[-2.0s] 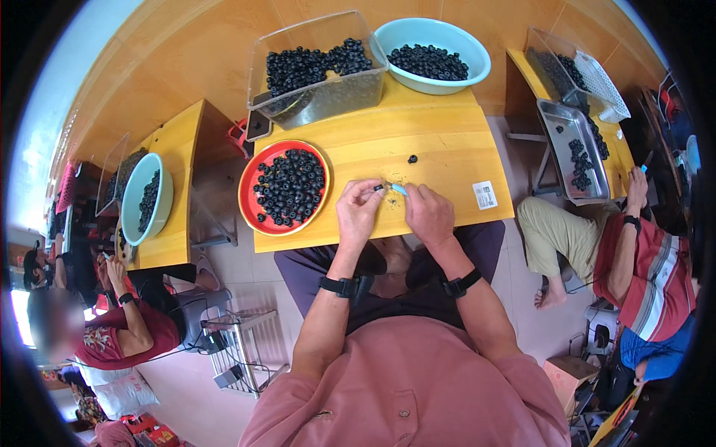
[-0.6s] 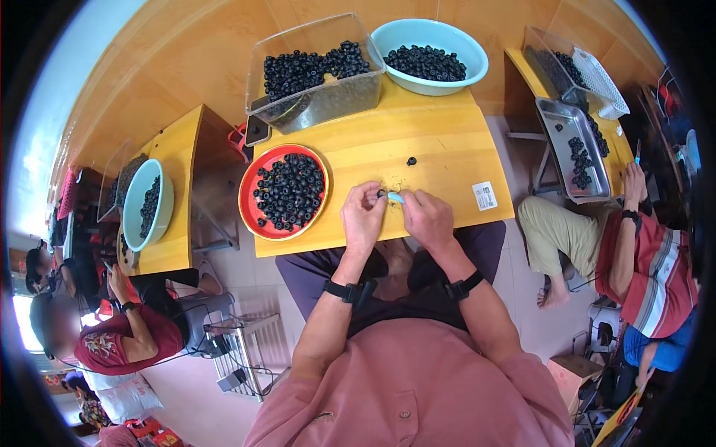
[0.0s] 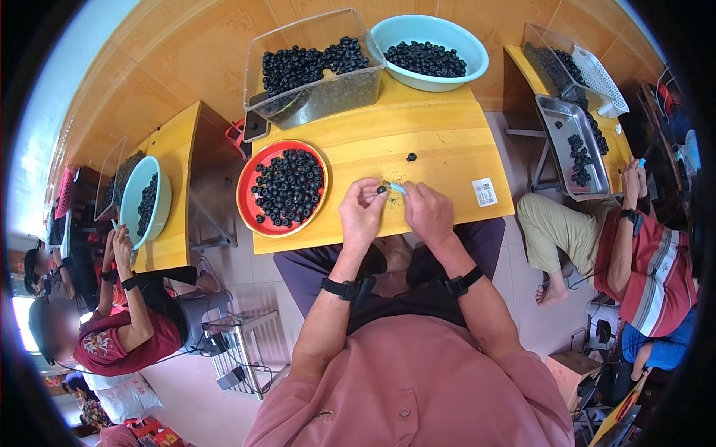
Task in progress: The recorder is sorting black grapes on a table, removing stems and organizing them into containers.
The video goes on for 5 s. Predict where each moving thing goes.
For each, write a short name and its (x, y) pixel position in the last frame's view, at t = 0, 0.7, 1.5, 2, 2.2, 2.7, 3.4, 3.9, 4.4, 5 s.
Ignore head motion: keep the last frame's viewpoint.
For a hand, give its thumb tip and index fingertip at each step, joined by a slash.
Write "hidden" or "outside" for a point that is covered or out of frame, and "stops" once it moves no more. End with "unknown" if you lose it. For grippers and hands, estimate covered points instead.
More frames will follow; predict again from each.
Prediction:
single black grape: (411, 156) (411, 156) (389, 153) (380, 188) stops
left hand: (385, 193)/(377, 181) (343, 161)/(342, 146) (392, 160)/(390, 151) (381, 191)/(373, 185) (385, 195)/(377, 182) stops

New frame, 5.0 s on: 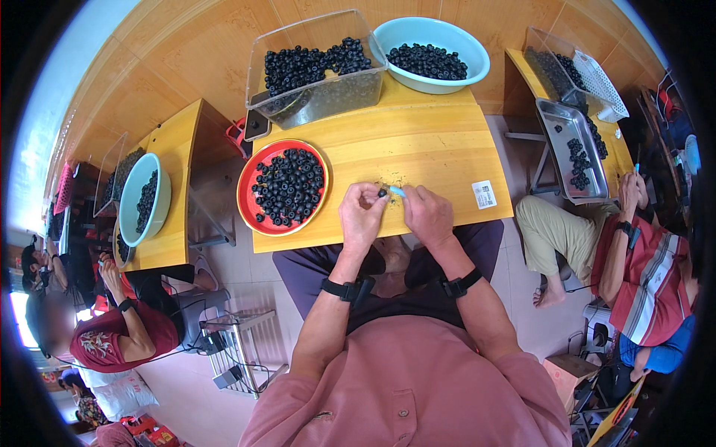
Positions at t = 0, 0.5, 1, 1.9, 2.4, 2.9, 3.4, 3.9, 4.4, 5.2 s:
light blue craft knife: (398, 191) (400, 191) (401, 191) (395, 197) (399, 191) (399, 190) (398, 190) (406, 181) (412, 180) (400, 180)
single black grape: (383, 192) (377, 191) (378, 191) (383, 194) (376, 191) (363, 190) hidden hidden hidden hidden
left hand: (385, 197)/(376, 188) (385, 196)/(378, 184) (384, 194)/(379, 184) (386, 199)/(381, 185) (380, 194)/(376, 186) (360, 195)/(358, 187) (281, 188)/(277, 174) (304, 285)/(302, 280) (307, 275)/(305, 271) (302, 270)/(301, 266)
right hand: (404, 197)/(406, 194) (408, 195)/(410, 193) (409, 195)/(411, 191) (404, 199)/(405, 194) (409, 195)/(411, 194) (405, 198)/(407, 195) (402, 194)/(404, 193) (407, 185)/(406, 180) (420, 182)/(421, 169) (417, 188)/(412, 177)

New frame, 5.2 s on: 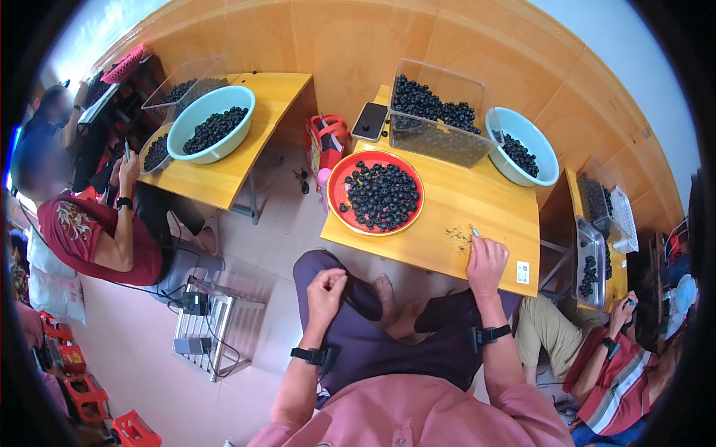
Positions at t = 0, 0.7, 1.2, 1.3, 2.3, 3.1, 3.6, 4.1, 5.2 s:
light blue craft knife: (475, 234) (492, 247) stops
red floral plate: (375, 192) (368, 196) (405, 216) (428, 220) (550, 149) (474, 202) (400, 188) (409, 195) (437, 91)
batch of black grapes: (381, 196) (373, 198) (405, 215) (426, 218) (524, 156) hidden hidden hidden hidden
left hand: (342, 275)/(341, 271) (324, 204)/(322, 186) (357, 240)/(350, 215) (381, 238)/(373, 214) (385, 219)/(387, 215) (382, 214)/(382, 207) (398, 223)/(389, 209) (407, 245)/(403, 235) (394, 120)/(386, 96)
right hand: (476, 247)/(477, 236) (456, 265)/(458, 256) (426, 239)/(422, 234) (445, 243)/(439, 238) (566, 153)/(574, 152) (514, 203)/(506, 206) (444, 219)/(443, 216) (440, 194)/(440, 198) (461, 97)/(462, 91)

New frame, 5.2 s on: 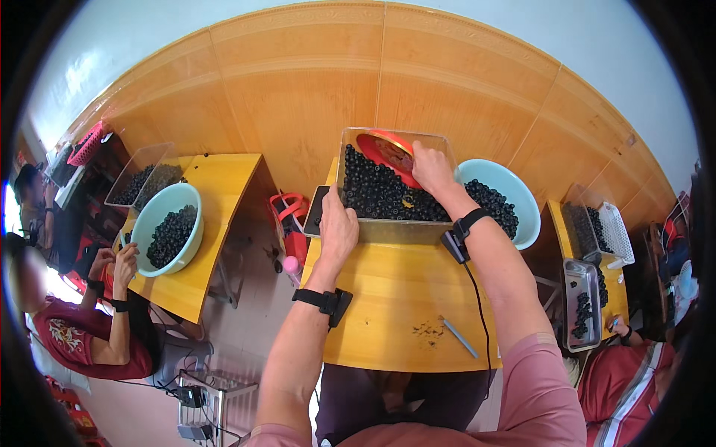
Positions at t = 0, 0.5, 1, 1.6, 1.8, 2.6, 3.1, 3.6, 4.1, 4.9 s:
red floral plate: (392, 156) (402, 184) (407, 180) (414, 172) (415, 177) (385, 307) (388, 282) (397, 271) (407, 282) (421, 285)
batch of black grapes: hidden (373, 195) (384, 178) (398, 168) (398, 172) (367, 302) (392, 274) (399, 262) (412, 264) (425, 262)
left hand: (345, 210)/(333, 183) (345, 211)/(333, 183) (347, 208)/(335, 182) (343, 202)/(331, 178) (341, 204)/(325, 183) (355, 339)/(327, 304) (350, 288)/(351, 262) (371, 246)/(348, 226) (386, 257)/(385, 244) (410, 232)/(396, 251)
right hand: (418, 160)/(419, 153) (419, 183)/(415, 184) (432, 187)/(430, 186) (439, 188)/(432, 183) (442, 193)/(435, 189) (417, 325)/(411, 326) (430, 244)/(429, 237) (427, 251)/(425, 244) (423, 252)/(426, 243) (436, 247)/(432, 242)

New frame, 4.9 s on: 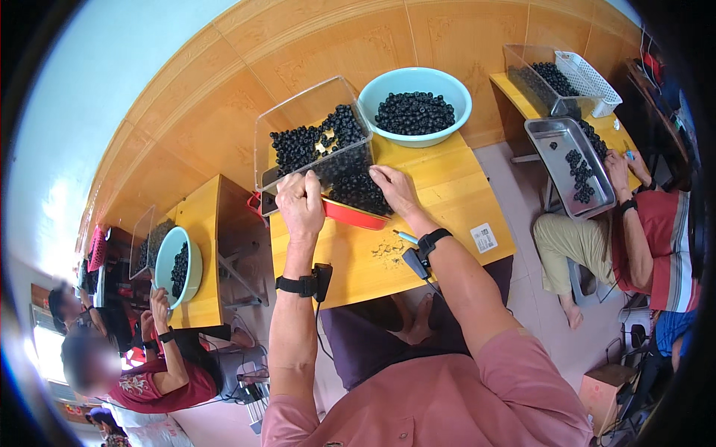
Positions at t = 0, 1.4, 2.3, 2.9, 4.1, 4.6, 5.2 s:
red floral plate: (349, 211) (349, 231) (312, 257) (322, 275) (328, 269) stops
batch of black grapes: (358, 190) (372, 207) (363, 204) (369, 201) (382, 196) (384, 189) (375, 199)
left hand: (310, 173)/(310, 194) (350, 177)/(334, 194) (282, 246)/(278, 260) (305, 308)/(305, 312) (334, 311)/(321, 307) (334, 308)/(321, 304) (302, 222)/(299, 221)
right hand: (371, 172)/(373, 169) (369, 171)/(371, 172) (372, 172)/(375, 171) (376, 172)/(378, 171) (343, 209)/(335, 202) (354, 214)/(346, 206) (448, 179)/(446, 166)

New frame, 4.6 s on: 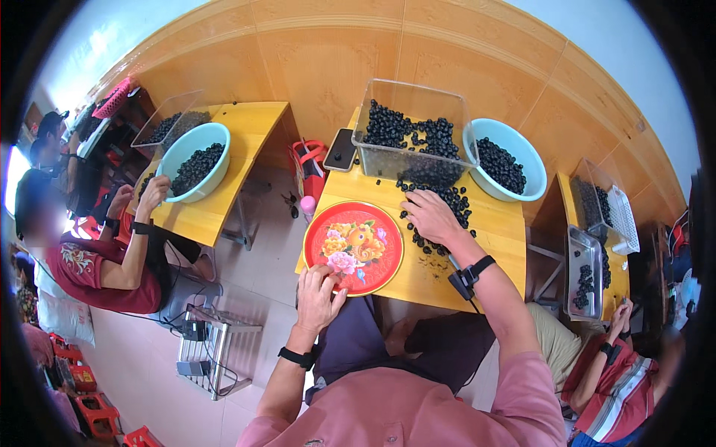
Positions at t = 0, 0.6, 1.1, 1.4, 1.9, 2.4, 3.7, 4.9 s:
red floral plate: (354, 248) (360, 247) (360, 247) (360, 247) (360, 247) (360, 247) (356, 210) (356, 212)
left hand: (346, 290)/(336, 280) (360, 194)/(356, 192) (379, 186)/(368, 182) (374, 187)/(365, 184) (344, 168)/(338, 164) (364, 234)/(363, 218) (371, 253)/(365, 237) (412, 248)/(414, 240)
right hand: (409, 216)/(405, 205) (495, 233)/(498, 222) (494, 245)/(496, 238) (496, 246)/(497, 239) (497, 248)/(498, 241) (496, 246)/(498, 240) (497, 241)/(500, 236) (492, 235)/(495, 231)

